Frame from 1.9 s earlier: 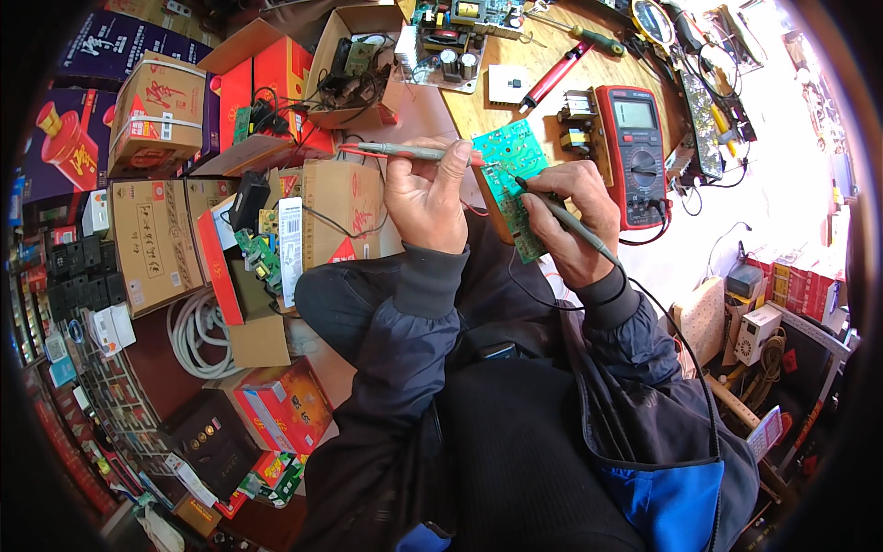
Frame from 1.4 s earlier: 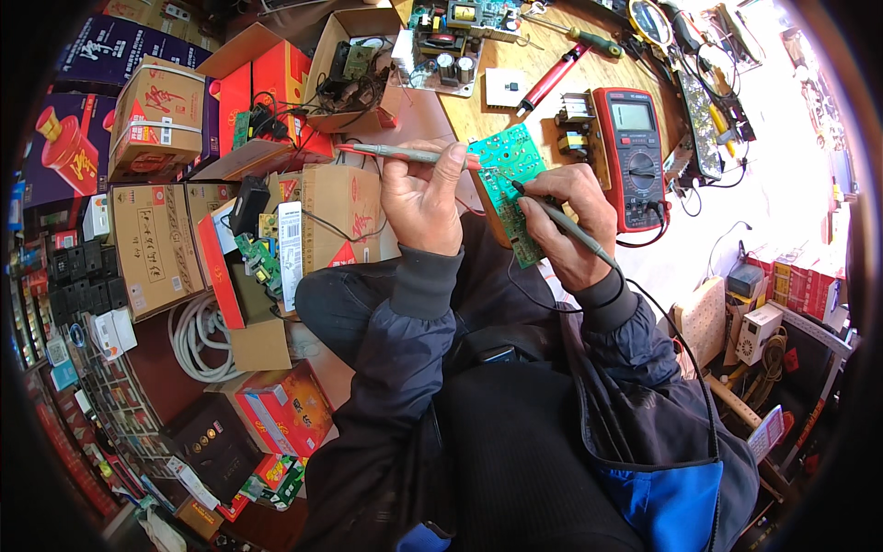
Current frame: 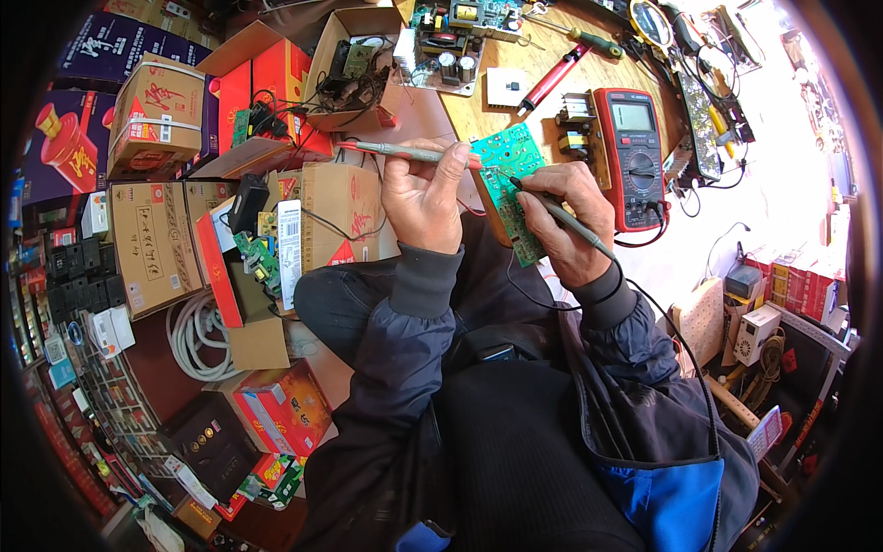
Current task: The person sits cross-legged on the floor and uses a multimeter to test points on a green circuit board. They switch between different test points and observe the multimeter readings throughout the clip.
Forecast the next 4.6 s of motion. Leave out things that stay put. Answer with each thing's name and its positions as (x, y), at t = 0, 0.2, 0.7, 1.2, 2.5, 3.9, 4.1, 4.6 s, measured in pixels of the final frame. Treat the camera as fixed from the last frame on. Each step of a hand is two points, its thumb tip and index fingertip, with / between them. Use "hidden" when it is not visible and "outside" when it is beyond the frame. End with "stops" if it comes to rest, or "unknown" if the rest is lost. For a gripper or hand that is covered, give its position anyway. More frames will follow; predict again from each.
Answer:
green circuit board: (515, 179) (515, 179) (515, 179) (515, 179) (515, 179) (523, 175) (534, 178) (614, 167)
grey test probe with red lead: (419, 153) (419, 153) (419, 156) (419, 156) (445, 354) (391, 314) (391, 303) (397, 297)
grey test probe with black lead: (560, 215) (560, 214) (562, 212) (565, 209) (586, 368) (599, 220) (615, 213) hidden
left hand: (462, 150)/(439, 146) (464, 151)/(441, 146) (464, 151)/(442, 148) (462, 150)/(439, 148) (501, 360)/(498, 343) (413, 302)/(431, 305) (412, 291)/(431, 293) (419, 286)/(437, 291)
right hand: (527, 202)/(532, 184) (528, 201)/(533, 183) (531, 200)/(533, 181) (532, 197)/(536, 178) (537, 370)/(539, 356) (551, 228)/(577, 172) (591, 220)/(584, 175) (682, 205)/(609, 154)

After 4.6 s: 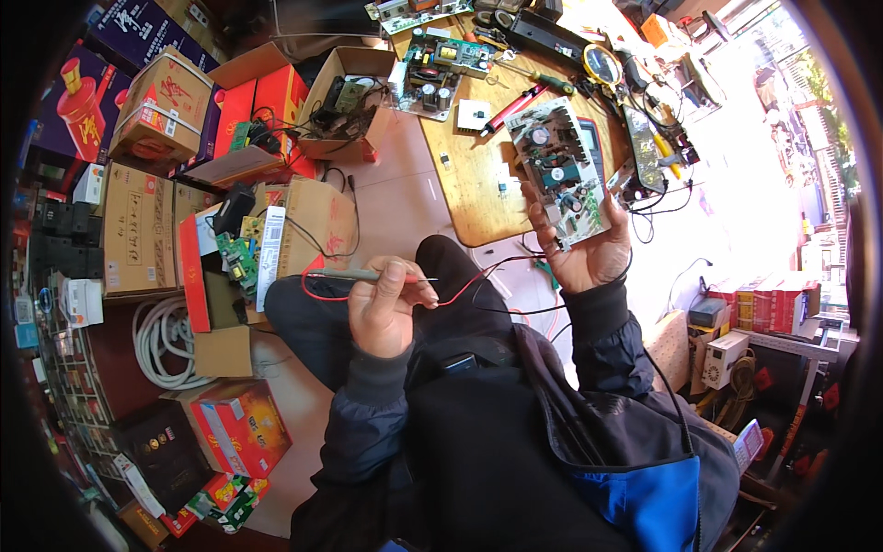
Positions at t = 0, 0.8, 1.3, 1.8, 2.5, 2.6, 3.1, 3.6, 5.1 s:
green circuit board: (557, 171) (559, 168) (551, 174) (538, 177) (472, 204) (472, 203) (484, 193) stops
grey test probe with red lead: (368, 276) (365, 274) (364, 274) (362, 272) (356, 247) (361, 241) (378, 213) (390, 224) (401, 221)
grey test probe with black lead: hidden hidden hidden hidden (524, 214) (524, 232) (545, 222) (554, 260) (521, 244)
left hand: (389, 266)/(404, 275) (384, 263)/(401, 273) (381, 263)/(401, 273) (380, 262)/(398, 267) (374, 232)/(389, 235) (381, 224)/(396, 227) (416, 196)/(425, 194) (436, 208)/(439, 207) (452, 208)/(448, 206)
right hand: (617, 196)/(554, 163) (624, 198)/(552, 161) (610, 198)/(549, 165) (599, 207)/(541, 171) (497, 248)/(506, 194) (497, 248)/(507, 197) (516, 235)/(525, 182) (523, 247)/(521, 217) (496, 238)/(500, 225)

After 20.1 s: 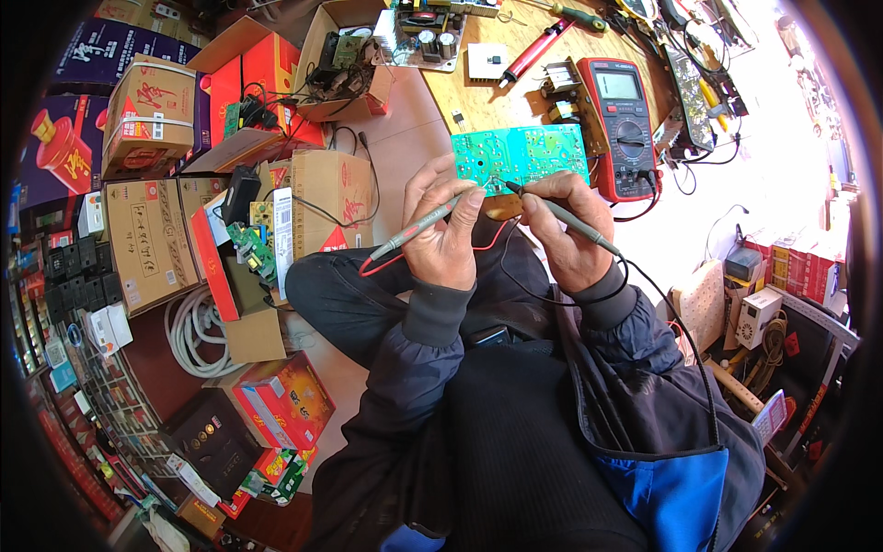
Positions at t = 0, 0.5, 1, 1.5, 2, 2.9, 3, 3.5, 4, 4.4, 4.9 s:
grey test probe with red lead: (419, 225) (420, 226) (422, 225) (424, 225) (424, 224) (414, 230) (410, 239) (405, 306) (451, 304) (456, 280) (460, 271)
grey test probe with black lead: (561, 214) (565, 214) (564, 213) (563, 213) (563, 213) (571, 218) (578, 221) (668, 286) (715, 148) (701, 126) (703, 61)
black smartphone: (690, 98) (690, 98) (690, 98) (690, 98) (690, 98) (690, 98) (690, 98) (690, 98) (689, 99) (680, 90) (685, 34)
left hand: (480, 193)/(474, 185) (481, 193)/(475, 184) (483, 194)/(476, 186) (484, 193)/(478, 185) (484, 193)/(478, 185) (477, 197)/(470, 188) (474, 204)/(466, 195) (460, 265)/(461, 254) (510, 268)/(506, 258) (510, 247)/(505, 241) (516, 239)/(508, 232)
right hand: (530, 203)/(532, 196) (531, 204)/(537, 193) (534, 202)/(535, 195) (531, 203)/(534, 194) (532, 205)/(534, 194) (540, 208)/(544, 193) (549, 212)/(552, 195) (661, 246)/(659, 216) (681, 128)/(722, 133) (674, 115)/(708, 112) (679, 43)/(713, 48)

